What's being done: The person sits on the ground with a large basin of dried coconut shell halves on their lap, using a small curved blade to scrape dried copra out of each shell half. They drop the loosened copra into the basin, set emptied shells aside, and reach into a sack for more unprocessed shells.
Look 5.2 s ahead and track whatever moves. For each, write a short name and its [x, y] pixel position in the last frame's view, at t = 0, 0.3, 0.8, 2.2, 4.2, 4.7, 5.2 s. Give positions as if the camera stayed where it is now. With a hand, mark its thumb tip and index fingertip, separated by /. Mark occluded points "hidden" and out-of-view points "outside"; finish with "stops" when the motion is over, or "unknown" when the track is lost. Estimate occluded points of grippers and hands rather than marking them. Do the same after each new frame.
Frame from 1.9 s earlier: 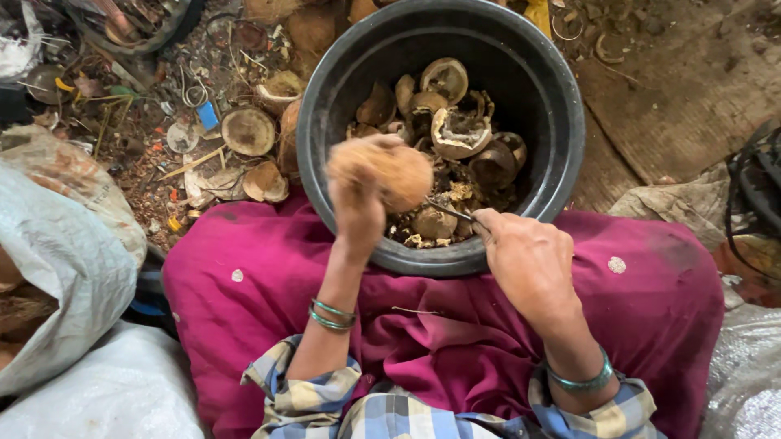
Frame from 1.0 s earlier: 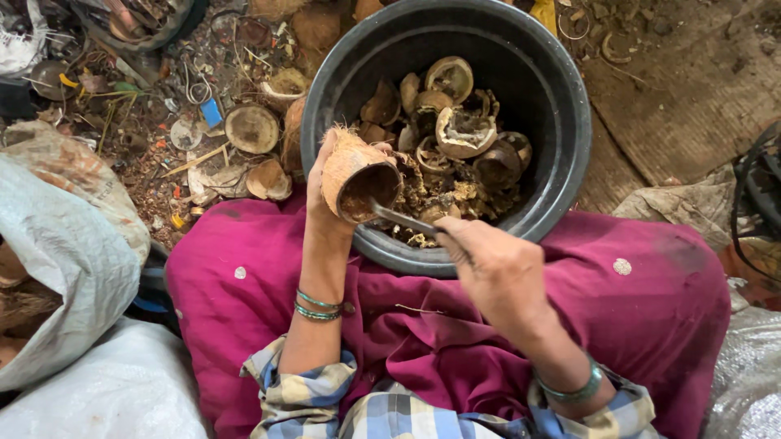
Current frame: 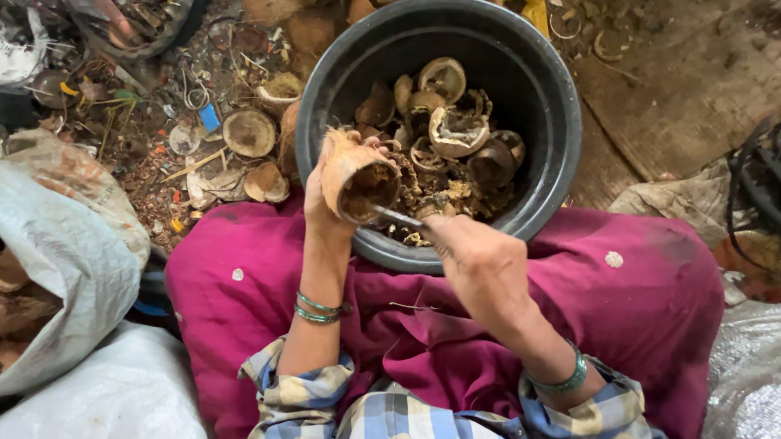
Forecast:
small curved metal blade: [400, 218] [402, 213] [405, 204] [433, 159] [458, 162] stops
wide-mouthed coconut shell with husk tuft: [360, 182] [345, 196] [363, 189] [384, 172] outside [8, 312] [8, 312]
left hand: [323, 145]/[353, 139] [324, 141]/[351, 146] [330, 144]/[357, 150] [373, 176]/[372, 145] outside [25, 312]/outside [136, 276]/[95, 276]
right hand: [435, 241]/[428, 222] [413, 266]/[399, 236] [420, 217]/[416, 207] [471, 194]/[459, 164] [482, 179]/[483, 160] stops

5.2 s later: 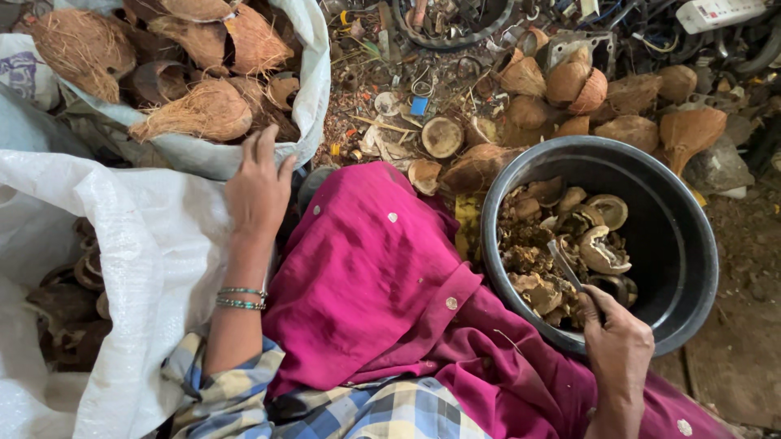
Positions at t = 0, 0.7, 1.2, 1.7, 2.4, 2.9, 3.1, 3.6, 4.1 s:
small curved metal blade: [566, 267] [553, 274] [590, 286] [595, 297] [619, 303] [695, 200] [704, 137] [695, 133] [731, 135]
wide-mouthed coconut shell with husk tuft: [207, 112] [137, 98] hidden hidden hidden hidden hidden hidden hidden
cone-shaped orange-brown coconut shell: [689, 132] [689, 132] [689, 132] [689, 132] [689, 132] [689, 132] [689, 132] [688, 134] [723, 126]
pale blue woven sack of coconut shells: [189, 88] [177, 66] [286, 61] stops
left hand: [290, 158]/[272, 136] [203, 153]/[191, 159] [354, 134]/[349, 129] [478, 199]/[484, 160] [488, 191]/[502, 149] [507, 192]/[512, 158] [507, 176]/[510, 149] [529, 174]/[517, 145] [525, 169]/[513, 146]
right hand: [582, 294]/[591, 282] [571, 298]/[579, 286] [598, 309]/[609, 307] [606, 322]/[617, 319] [614, 324]/[633, 324] [673, 206]/[665, 211] [689, 146]/[703, 141] [677, 135]/[718, 79] [731, 139]/[742, 128]

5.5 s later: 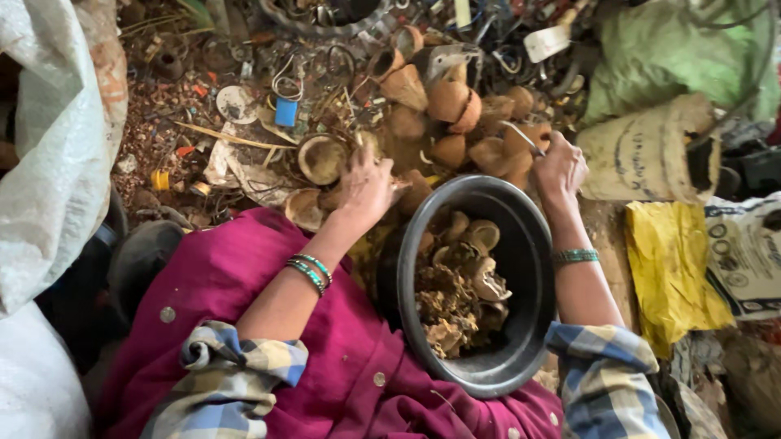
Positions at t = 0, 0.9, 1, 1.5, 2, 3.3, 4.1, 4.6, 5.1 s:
small curved metal blade: [525, 138] [446, 103] [455, 104] [487, 179] [522, 262] hidden [432, 338] [427, 325] [427, 326]
round coconut shell with narrow opening: [447, 100] [448, 106] [449, 109] [517, 167] [483, 280] [419, 275] [417, 285] [391, 258] [401, 268]
left hand: [401, 182]/[395, 156] [398, 169]/[387, 142] [398, 168]/[387, 141] [392, 149]/[385, 130] [403, 215]/[392, 189] [397, 226]/[426, 232] [407, 240]/[422, 242] [360, 218]/[374, 213] [379, 222]/[408, 225]
right hand: [531, 140]/[542, 126] [430, 116]/[453, 71] [439, 124]/[466, 77] [548, 160]/[535, 175] [519, 284]/[501, 291] [469, 360]/[463, 337] [463, 357]/[451, 339] [458, 352]/[452, 330] [462, 357]/[457, 335]

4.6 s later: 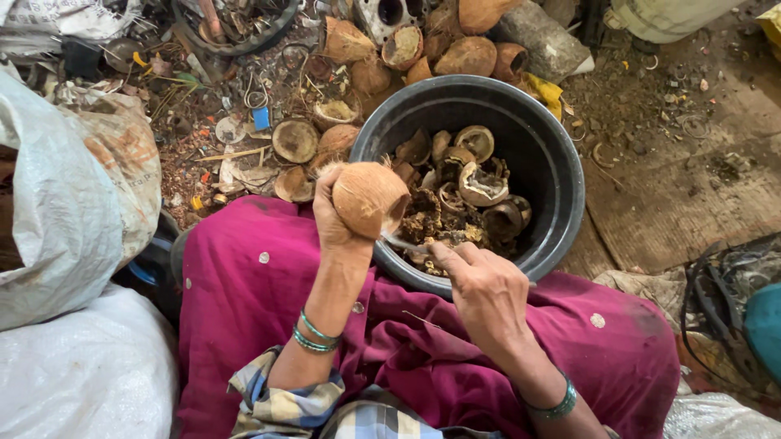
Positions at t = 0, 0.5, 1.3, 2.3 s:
small curved metal blade: [408, 246] [408, 246] [408, 246] [420, 218]
round coconut shell with narrow opening: [371, 199] [372, 203] [387, 205] [388, 171]
left hand: [328, 174]/[345, 165] [339, 169]/[371, 163] [356, 173]/[381, 168] [350, 148]/[371, 137]
right hand: [455, 265]/[436, 244] [458, 268]/[442, 248] [432, 263]/[425, 246] [441, 246]/[438, 221]

